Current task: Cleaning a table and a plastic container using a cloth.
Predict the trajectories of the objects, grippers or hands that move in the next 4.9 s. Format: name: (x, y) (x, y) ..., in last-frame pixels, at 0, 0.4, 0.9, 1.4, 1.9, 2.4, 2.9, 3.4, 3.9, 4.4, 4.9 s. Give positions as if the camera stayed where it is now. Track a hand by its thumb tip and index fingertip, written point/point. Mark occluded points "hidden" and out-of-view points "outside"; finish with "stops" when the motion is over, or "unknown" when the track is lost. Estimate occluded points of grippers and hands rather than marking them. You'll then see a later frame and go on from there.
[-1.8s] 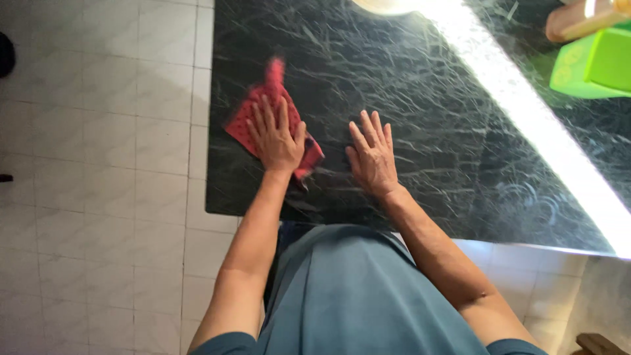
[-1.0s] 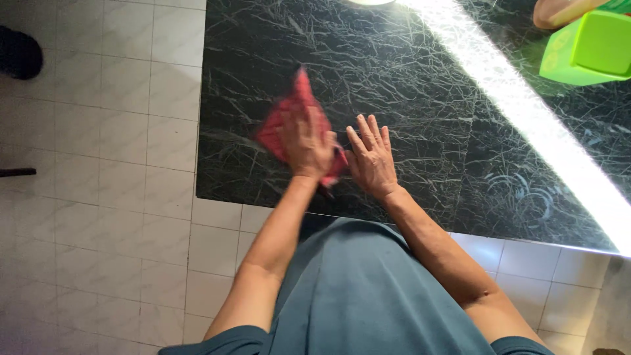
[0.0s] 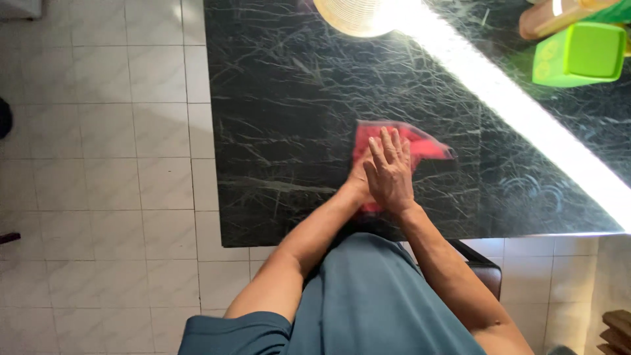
red patterned cloth: (388, 158) (317, 111) (335, 113) (401, 151) (323, 118) (282, 111) (252, 130) (264, 165) (312, 184) (251, 192) (240, 197)
left hand: (395, 167)/(404, 141) (352, 117)/(333, 88) (364, 123)/(357, 92) (402, 152)/(403, 126) (355, 118)/(335, 92) (316, 112)/(290, 86) (284, 131)/(259, 107) (293, 171)/(269, 144) (334, 200)/(315, 169) (281, 186)/(251, 170) (273, 192)/(247, 175)
right hand: (366, 163)/(371, 138) (366, 155)/(370, 129) (376, 158)/(382, 132) (379, 156)/(384, 129) (372, 159)/(372, 132) (339, 159)/(337, 133) (301, 163)/(295, 139) (288, 186)/(277, 162) (293, 194)/(282, 171) (299, 198)/(288, 177) (303, 207)/(291, 185)

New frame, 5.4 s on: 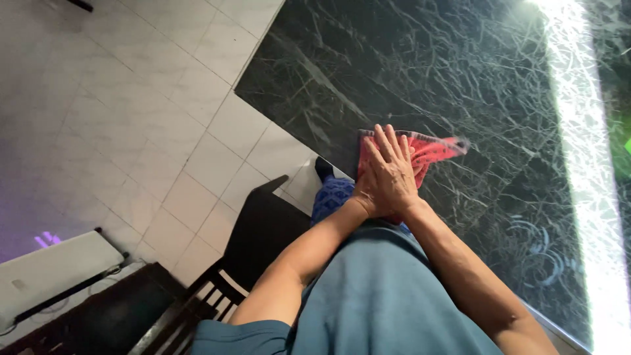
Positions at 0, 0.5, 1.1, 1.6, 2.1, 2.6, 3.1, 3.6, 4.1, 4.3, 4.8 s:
red patterned cloth: (396, 165) (345, 123) (307, 110) (375, 134) (447, 170) (520, 247) (525, 236) (551, 195) (576, 185) (570, 189) (583, 138)
left hand: (406, 186)/(408, 151) (371, 150)/(365, 120) (339, 124)/(321, 94) (386, 174)/(402, 140) (448, 204)/(469, 177) (501, 261)/(539, 253) (508, 256)/(541, 244) (544, 223)/(576, 202) (562, 217)/(598, 197) (555, 219)/(595, 202) (557, 178)/(590, 155)
right hand: (367, 168)/(368, 140) (363, 165)/(366, 140) (367, 162)/(372, 136) (392, 167)/(406, 142) (470, 218)/(492, 202) (524, 263)/(551, 250) (544, 267)/(572, 255) (553, 265)/(582, 255) (558, 251)/(586, 241) (562, 239)/(590, 227) (580, 185)/(609, 167)

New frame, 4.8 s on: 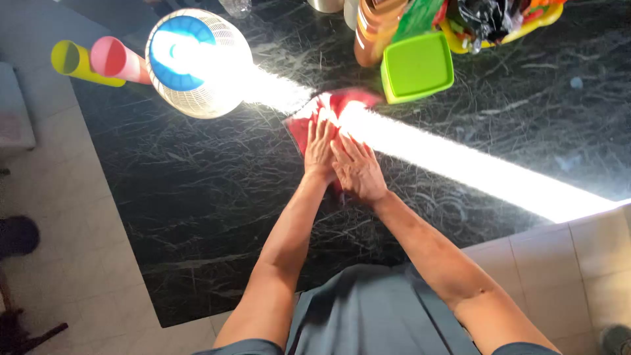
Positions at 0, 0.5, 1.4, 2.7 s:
red patterned cloth: (324, 126) (335, 151) (379, 141) (490, 128)
left hand: (346, 156)/(342, 127) (353, 162)/(353, 134) (414, 139)/(392, 116) (519, 134)/(505, 108)
right hand: (335, 166)/(333, 141) (338, 149)/(336, 123) (440, 166)/(451, 145) (551, 145)/(560, 121)

